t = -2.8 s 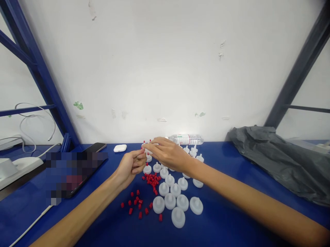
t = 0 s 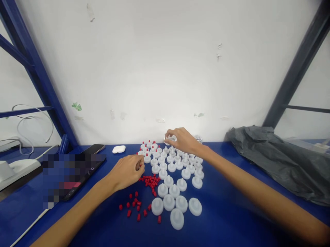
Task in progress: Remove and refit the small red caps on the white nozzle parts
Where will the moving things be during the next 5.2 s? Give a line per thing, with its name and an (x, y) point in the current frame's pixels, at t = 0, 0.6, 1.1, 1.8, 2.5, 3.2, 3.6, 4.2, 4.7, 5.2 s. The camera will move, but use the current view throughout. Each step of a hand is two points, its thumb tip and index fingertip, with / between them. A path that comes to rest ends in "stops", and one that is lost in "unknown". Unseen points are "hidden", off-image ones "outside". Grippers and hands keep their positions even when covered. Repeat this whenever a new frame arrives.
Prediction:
white nozzle part: hidden (139, 163) (139, 163) (150, 154) (166, 142) (162, 155) (165, 155) hidden hidden hidden
white nozzle part: (147, 158) (147, 158) (147, 158) (147, 158) (147, 158) (147, 158) (146, 160) (143, 162) (153, 153) (164, 143)
left hand: (142, 165)/(140, 170) (141, 158)/(141, 160) (139, 159)/(138, 158) (145, 154)/(144, 159) (139, 159)/(135, 166) (143, 159)/(147, 153) (143, 159)/(147, 156) (143, 158)/(144, 158) (149, 155)/(147, 157) (142, 148)/(134, 162)
right hand: (165, 140)/(166, 139) (169, 144)/(166, 146) (169, 146)/(167, 149) (148, 161)/(144, 152) (164, 144)/(161, 140) (163, 154)/(163, 153) (165, 154)/(164, 153) (161, 151)/(161, 151) (151, 163)/(146, 148) (164, 145)/(159, 143)

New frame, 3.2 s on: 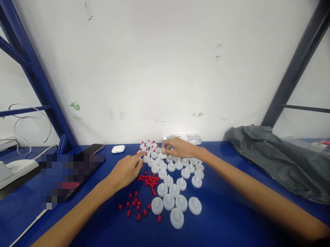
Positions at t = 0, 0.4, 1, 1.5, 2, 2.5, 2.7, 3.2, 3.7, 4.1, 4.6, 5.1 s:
white nozzle part: (146, 158) (146, 160) (143, 162) (153, 153) (164, 143) (169, 147) (168, 150) hidden hidden hidden hidden hidden
white nozzle part: hidden hidden hidden hidden hidden (140, 153) (140, 153) (138, 157) (137, 158) (152, 153) (154, 155) (169, 141)
left hand: (143, 159)/(147, 153) (143, 159)/(147, 156) (143, 157)/(143, 158) (149, 154)/(147, 157) (142, 148)/(134, 162) (145, 167)/(143, 170) (145, 169)/(144, 171) (136, 153)/(137, 149) (137, 155)/(138, 156) (148, 154)/(148, 154) (150, 158)/(147, 166) (142, 161)/(143, 166)
right hand: (163, 153)/(163, 152) (165, 153)/(164, 152) (161, 150)/(161, 151) (151, 162)/(146, 148) (164, 145)/(159, 143) (166, 148)/(167, 147) (167, 150)/(167, 150) (169, 152)/(168, 153) (168, 153)/(168, 154) (156, 160)/(151, 144) (153, 162)/(149, 154) (164, 143)/(164, 141)

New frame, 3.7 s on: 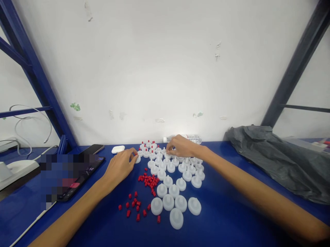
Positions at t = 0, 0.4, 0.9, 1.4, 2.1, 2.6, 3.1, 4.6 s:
white nozzle part: (137, 158) (151, 153) (154, 155) (169, 141) hidden hidden hidden hidden
white nozzle part: hidden hidden hidden hidden (141, 155) (143, 163) stops
left hand: (137, 155)/(138, 156) (148, 154)/(148, 154) (149, 158)/(147, 166) (142, 162)/(143, 166) (143, 157)/(141, 154) (138, 162)/(141, 154) (146, 156)/(145, 160) (141, 156)/(144, 156)
right hand: (168, 153)/(168, 154) (156, 160)/(151, 144) (153, 162)/(149, 154) (164, 143)/(164, 141) (148, 154)/(144, 149) (154, 156)/(149, 155) (152, 154)/(147, 153) (152, 154)/(151, 158)

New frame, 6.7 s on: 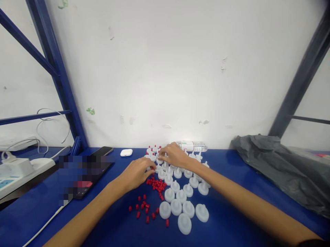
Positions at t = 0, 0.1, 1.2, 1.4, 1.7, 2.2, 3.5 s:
white nozzle part: hidden hidden (175, 167) (172, 175) (171, 171) (191, 159) (187, 168)
left hand: (154, 171)/(156, 170) (153, 172)/(156, 172) (161, 166)/(161, 165) (165, 174)/(163, 177) (167, 164)/(161, 178) (149, 162)/(147, 167) (143, 160)/(145, 154)
right hand: (158, 159)/(160, 158) (158, 156)/(161, 157) (174, 174)/(169, 161) (171, 183)/(165, 169) (172, 178)/(163, 164) (187, 160)/(184, 158) (181, 172)/(182, 175)

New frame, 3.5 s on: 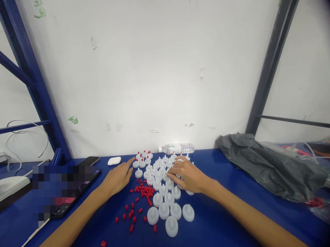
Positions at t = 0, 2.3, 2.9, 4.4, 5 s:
white nozzle part: (136, 164) (136, 168) (136, 168) (158, 155) (194, 148)
left hand: (131, 168)/(134, 161) (134, 162)/(133, 165) (134, 163)/(133, 165) (136, 158)/(132, 174) (131, 172)/(134, 170)
right hand: (168, 176)/(170, 179) outside outside (156, 158)/(152, 154) (189, 149)/(189, 148)

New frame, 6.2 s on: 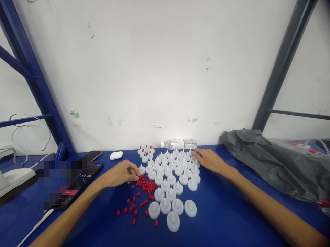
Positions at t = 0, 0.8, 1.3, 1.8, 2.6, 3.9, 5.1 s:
white nozzle part: (145, 159) (143, 160) (140, 154) (168, 177) (189, 154) (179, 172) (181, 171)
small red cap: hidden (143, 154) (137, 150) (162, 176) hidden hidden hidden
left hand: (141, 178)/(140, 180) (137, 159)/(143, 155) (140, 155)/(136, 157) (161, 179)/(162, 175) (134, 156)/(135, 160) (134, 169)/(138, 169) (144, 151)/(143, 151)
right hand: (193, 152)/(195, 157) (195, 147)/(194, 156) (190, 149)/(187, 147) (168, 185)/(162, 169) (187, 154)/(186, 153) (175, 175)/(172, 175) (177, 170)/(173, 170)

